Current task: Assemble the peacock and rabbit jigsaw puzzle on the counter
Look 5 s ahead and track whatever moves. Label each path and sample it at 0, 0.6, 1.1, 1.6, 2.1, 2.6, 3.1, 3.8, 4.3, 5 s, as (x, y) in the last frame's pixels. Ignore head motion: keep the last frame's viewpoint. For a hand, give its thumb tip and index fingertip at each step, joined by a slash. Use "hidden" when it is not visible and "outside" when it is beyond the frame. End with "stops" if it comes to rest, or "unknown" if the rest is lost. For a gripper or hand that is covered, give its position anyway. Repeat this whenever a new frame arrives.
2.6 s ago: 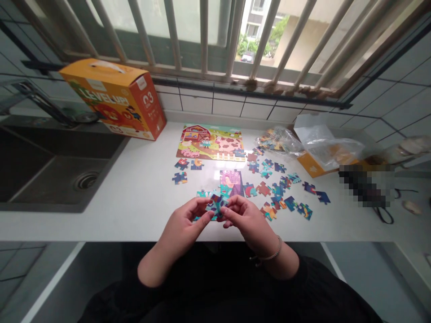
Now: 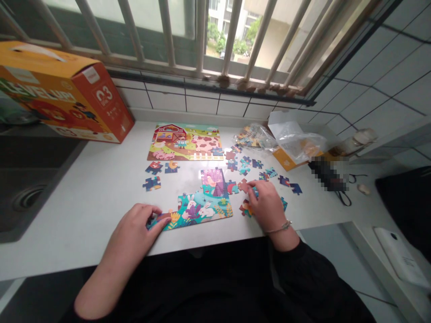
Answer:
light blue leafy corner puzzle piece: (271, 172) (272, 172) (274, 171) (214, 200) (160, 233) (139, 229) (138, 230) (134, 232) (141, 230) (142, 223)
left hand: (169, 217)/(160, 216) (162, 223)/(159, 219) (144, 232)/(145, 227) (169, 245)/(165, 219) (163, 242)/(162, 224) (135, 238)/(136, 218) (147, 234)/(150, 220) (143, 236)/(147, 223) (144, 235)/(148, 224) (147, 236)/(153, 222)
right hand: (250, 188)/(247, 187) (275, 175)/(270, 170) (274, 175)/(267, 166) (223, 199)/(222, 197) (183, 228)/(180, 223) (203, 222)/(202, 223) (201, 226)/(199, 227) (200, 226)/(197, 228) (199, 229)/(194, 231) (209, 230)/(201, 215)

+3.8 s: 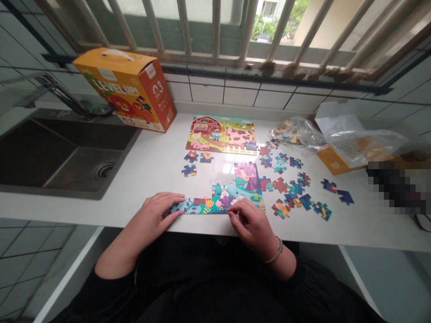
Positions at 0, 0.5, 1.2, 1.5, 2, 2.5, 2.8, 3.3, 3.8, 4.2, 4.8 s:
light blue leafy corner puzzle piece: (178, 207) (183, 206) (187, 201) stops
blue puzzle piece with orange and teal patch: (189, 170) (189, 170) (189, 170) (189, 170) (189, 170) (189, 170) (189, 169) (185, 173) (176, 168) stops
left hand: (182, 212)/(185, 202) (182, 212)/(185, 203) (185, 213)/(189, 202) (185, 213)/(189, 202) (186, 212)/(189, 198) (180, 186)/(177, 174) (193, 174)/(188, 166) (189, 176)/(183, 170) (219, 201)/(219, 184) (237, 212)/(241, 201) (231, 210)/(236, 200)
right hand: (232, 214)/(230, 215) (231, 216)/(227, 217) (239, 220)/(233, 204) (269, 210)/(269, 193) (285, 213)/(284, 196) (283, 211)/(282, 196) (284, 210)/(282, 199) (285, 209)/(282, 200) (286, 206)/(283, 203) (275, 207)/(271, 193) (271, 206)/(267, 188)

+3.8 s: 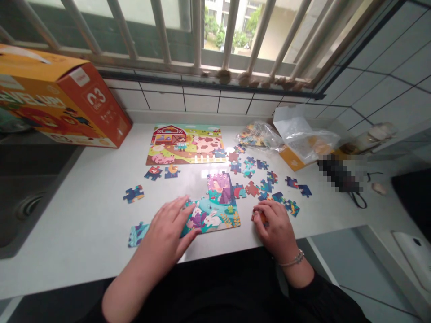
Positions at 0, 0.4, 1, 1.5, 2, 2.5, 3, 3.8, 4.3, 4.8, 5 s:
navy puzzle piece with small red patch: (292, 182) (292, 182) (292, 182) (292, 182) (292, 182) (292, 182) (292, 182) (302, 180) (232, 234) (231, 221) (236, 210)
red and teal puzzle piece: (239, 191) (239, 191) (239, 191) (240, 184) (255, 187) stops
left hand: (188, 224)/(187, 204) (210, 231)/(214, 217) (203, 230)/(208, 217) (200, 229)/(199, 212) (211, 231)/(211, 216) (213, 231)/(215, 216) (214, 231)/(215, 216) (213, 231)/(215, 216) (217, 241)/(223, 224) (218, 237)/(221, 222) (216, 233)/(219, 225)
right hand: (258, 214)/(255, 211) (248, 216)/(243, 202) (245, 216)/(239, 198) (238, 203)/(231, 192) (254, 204)/(248, 194) (296, 186)/(290, 178) (297, 187)/(290, 178) (300, 183)/(298, 180) (234, 239)/(233, 226) (234, 220)/(232, 213) (240, 211)/(240, 205)

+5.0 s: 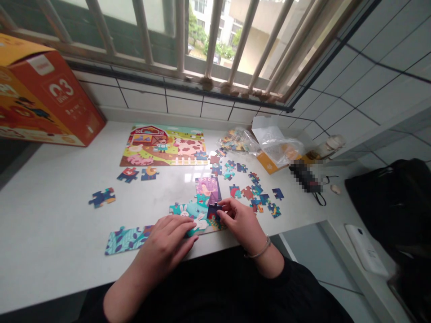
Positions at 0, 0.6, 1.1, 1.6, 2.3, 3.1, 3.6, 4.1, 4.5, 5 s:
plain navy corner puzzle piece: (278, 194) (280, 192) (265, 191) (231, 205) (209, 216) (198, 243) (194, 236) (187, 220) stops
left hand: (193, 236)/(196, 227) (190, 234)/(193, 235) (190, 234)/(194, 234) (191, 235)/(194, 235) (190, 235)/(194, 236) (195, 249)/(199, 229) (195, 243)/(194, 225) (189, 228)/(184, 211) (164, 209)/(158, 193) (139, 179)/(129, 172)
right hand: (219, 213)/(219, 207) (277, 196)/(283, 188) (269, 190)/(264, 185) (235, 202)/(229, 192) (213, 215)/(223, 215) (194, 242)/(203, 217) (196, 232)/(202, 220) (239, 207)/(240, 209) (256, 204)/(256, 206) (239, 220)/(237, 214)

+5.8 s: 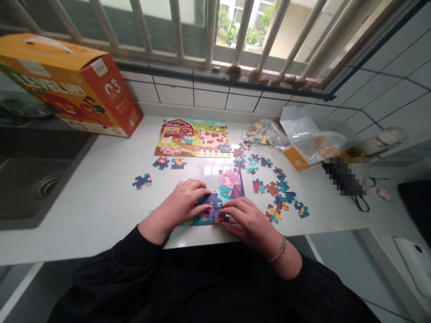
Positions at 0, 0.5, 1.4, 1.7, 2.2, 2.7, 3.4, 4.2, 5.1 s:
navy puzzle piece with small red patch: (221, 216) (210, 215) (209, 216) (211, 215) (206, 211) (207, 212) (207, 212) (206, 207) (207, 201)
plain navy corner puzzle piece: (212, 201) (211, 200) (211, 200) (212, 200) (210, 195) (210, 196) (210, 196) (209, 191) (210, 189)
navy puzzle piece with red animal face: (161, 162) (161, 162) (161, 162) (161, 162) (161, 162) (160, 163) (190, 187) (187, 188) (205, 212)
left hand: (209, 205)/(211, 195) (207, 202)/(211, 195) (208, 204)/(210, 195) (209, 204)/(210, 195) (201, 193)/(202, 185) (164, 169)/(153, 165) (175, 183)/(171, 178) (188, 193)/(183, 187) (203, 216)/(200, 216)
right hand: (224, 221)/(220, 214) (215, 223)/(210, 216) (212, 222)/(208, 215) (251, 194)/(246, 185) (273, 184)/(275, 178) (272, 189)/(272, 187) (228, 216)/(222, 211) (210, 212)/(209, 205) (210, 228)/(207, 216)

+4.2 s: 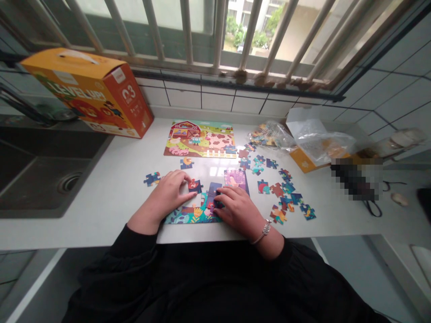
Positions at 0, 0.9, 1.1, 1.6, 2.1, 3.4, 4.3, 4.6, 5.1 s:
navy puzzle piece with small red patch: (211, 205) (213, 199) (212, 200) (213, 199) (213, 200) (215, 188) (212, 186) (200, 187) (194, 189)
plain navy corner puzzle piece: (215, 189) (215, 188) (215, 188) (215, 188) (215, 188) (214, 178) (211, 176) (199, 177) (193, 178)
navy puzzle piece with red animal face: (194, 186) (211, 209) (211, 210) (211, 209) (212, 210) (216, 199) (212, 196) (199, 196) (193, 198)
navy puzzle piece with yellow crescent: (187, 163) (187, 163) (187, 163) (187, 163) (187, 163) (187, 163) (187, 163) (187, 163) (163, 169)
red and teal puzzle piece: (264, 188) (264, 188) (264, 188) (264, 188) (264, 188) (216, 216) (211, 213) (199, 214) (193, 217)
left hand: (195, 191)/(190, 184) (209, 213)/(206, 213) (209, 213)/(206, 214) (208, 213)/(210, 211) (210, 222)/(213, 209) (209, 205)/(216, 198) (196, 205)/(201, 196) (174, 192)/(182, 183) (167, 183)/(174, 175)
right hand: (215, 210)/(215, 203) (215, 225)/(213, 213) (214, 226)/(211, 214) (213, 226)/(212, 213) (231, 211)/(229, 204) (218, 224)/(216, 218) (215, 222)/(213, 214) (203, 223)/(201, 216) (194, 226)/(195, 218)

